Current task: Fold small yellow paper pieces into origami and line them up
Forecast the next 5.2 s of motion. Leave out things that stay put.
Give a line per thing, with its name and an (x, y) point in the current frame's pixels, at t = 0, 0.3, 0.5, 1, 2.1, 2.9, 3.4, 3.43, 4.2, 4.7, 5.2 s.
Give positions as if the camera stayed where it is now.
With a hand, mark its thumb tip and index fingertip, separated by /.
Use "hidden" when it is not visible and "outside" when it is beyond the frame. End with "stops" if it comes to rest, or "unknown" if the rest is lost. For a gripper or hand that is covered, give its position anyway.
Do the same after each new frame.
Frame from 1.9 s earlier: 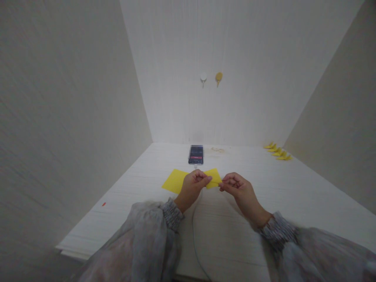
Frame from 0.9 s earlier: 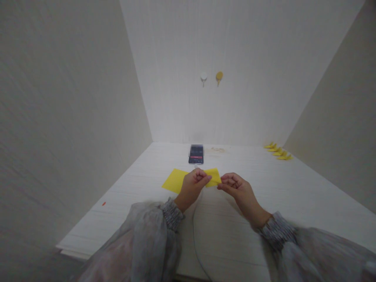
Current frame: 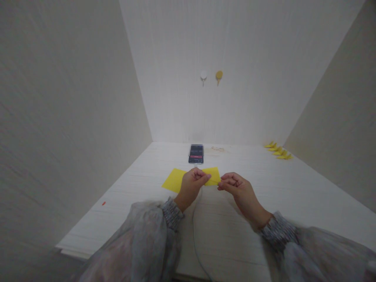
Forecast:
small folded yellow paper: (213, 176) (213, 176) (213, 176) (213, 177) (212, 178) (211, 179) (214, 178) (214, 178) (214, 187) (215, 183) (216, 183)
left hand: (210, 175)/(205, 178) (210, 175)/(205, 177) (209, 174)/(204, 177) (211, 175)/(204, 173) (210, 180)/(201, 169) (209, 175)/(202, 166) (212, 178)/(208, 175) (212, 178)/(208, 175) (214, 184)/(214, 181) (214, 183)/(214, 178) (215, 186)/(217, 178)
right hand: (220, 183)/(223, 179) (221, 182)/(223, 179) (221, 181)/(223, 180) (221, 181)/(224, 179) (222, 182)/(225, 179) (219, 183)/(221, 173) (219, 184)/(217, 179) (218, 185)/(217, 179) (218, 193)/(216, 191) (220, 188)/(217, 188) (221, 183)/(222, 186)

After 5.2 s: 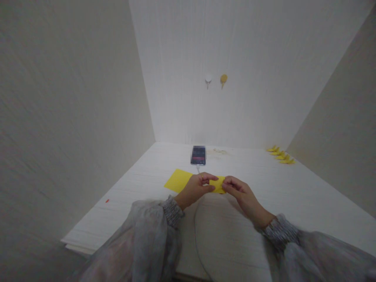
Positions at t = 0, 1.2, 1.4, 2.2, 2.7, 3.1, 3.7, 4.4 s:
right hand: (223, 185)/(224, 188) (222, 182)/(225, 189) (222, 182)/(225, 188) (224, 184)/(230, 181) (226, 183)/(231, 181) (223, 183)/(225, 185) (223, 182)/(227, 188) (224, 183)/(227, 188)

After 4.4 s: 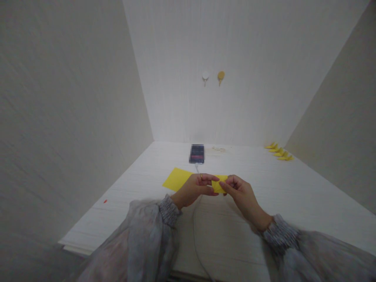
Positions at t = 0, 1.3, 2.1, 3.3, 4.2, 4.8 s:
left hand: (217, 192)/(220, 181) (217, 194)/(219, 182) (220, 191)/(214, 181) (218, 192)/(214, 182) (217, 188)/(204, 177) (218, 192)/(207, 178)
right hand: (222, 182)/(226, 187) (220, 182)/(225, 188) (218, 184)/(225, 185) (220, 184)/(227, 179) (218, 187)/(221, 179) (220, 185)/(220, 180)

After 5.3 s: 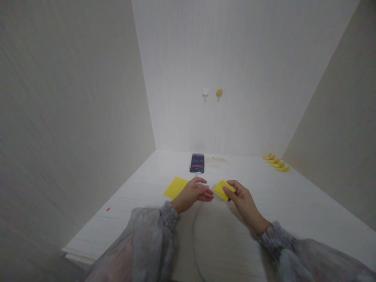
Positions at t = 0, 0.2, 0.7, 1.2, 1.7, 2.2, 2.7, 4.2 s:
small folded yellow paper: (223, 190) (217, 193) (216, 194) (214, 189) (215, 191) (216, 191) (214, 191) (212, 193)
left hand: (210, 188)/(206, 184) (211, 188)/(214, 193) (212, 194)/(209, 184) (212, 195)/(210, 185) (215, 201)/(216, 190) (214, 201)/(211, 186) (216, 201)/(209, 187) (217, 198)/(207, 188)
right hand: (224, 188)/(224, 187) (223, 193)/(221, 193) (222, 200)/(216, 199) (219, 196)/(217, 196) (221, 190)/(222, 194) (221, 189)/(223, 194) (218, 190)/(222, 196) (216, 192)/(222, 194)

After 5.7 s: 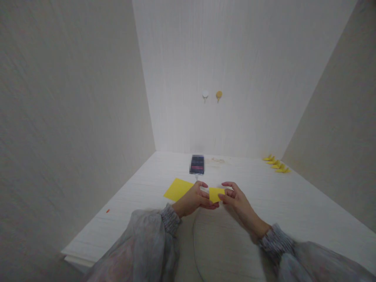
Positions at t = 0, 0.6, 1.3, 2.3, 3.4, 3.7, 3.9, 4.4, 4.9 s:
left hand: (215, 205)/(208, 188) (214, 195)/(206, 183) (213, 193)/(212, 192) (211, 189)/(214, 193) (214, 192)/(213, 192) (215, 194)/(214, 191) (215, 193)/(214, 193) stops
right hand: (219, 194)/(222, 187) (218, 192)/(221, 194) (217, 195)/(218, 198) (219, 196)/(216, 194) (218, 192)/(216, 190) (217, 193)/(216, 191) stops

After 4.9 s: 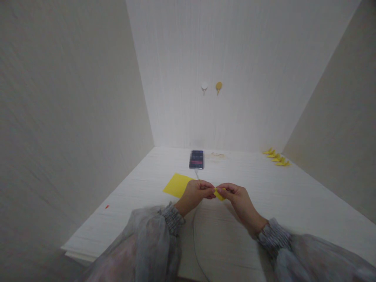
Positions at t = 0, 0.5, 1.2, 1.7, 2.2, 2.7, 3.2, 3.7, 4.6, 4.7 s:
left hand: (217, 190)/(216, 189) (216, 189)/(216, 190) (214, 187)/(215, 189) (215, 187)/(215, 190) (215, 186)/(214, 192) (215, 186)/(212, 192) (213, 183)/(210, 191) (215, 187)/(211, 193) (215, 191)/(213, 195) (216, 190)/(213, 194)
right hand: (218, 189)/(217, 190) (219, 189)/(217, 190) (222, 185)/(220, 191) (216, 189)/(216, 191) (217, 191)/(217, 193) (218, 191)/(218, 193) (220, 189)/(220, 185) (219, 188)/(222, 185) stops

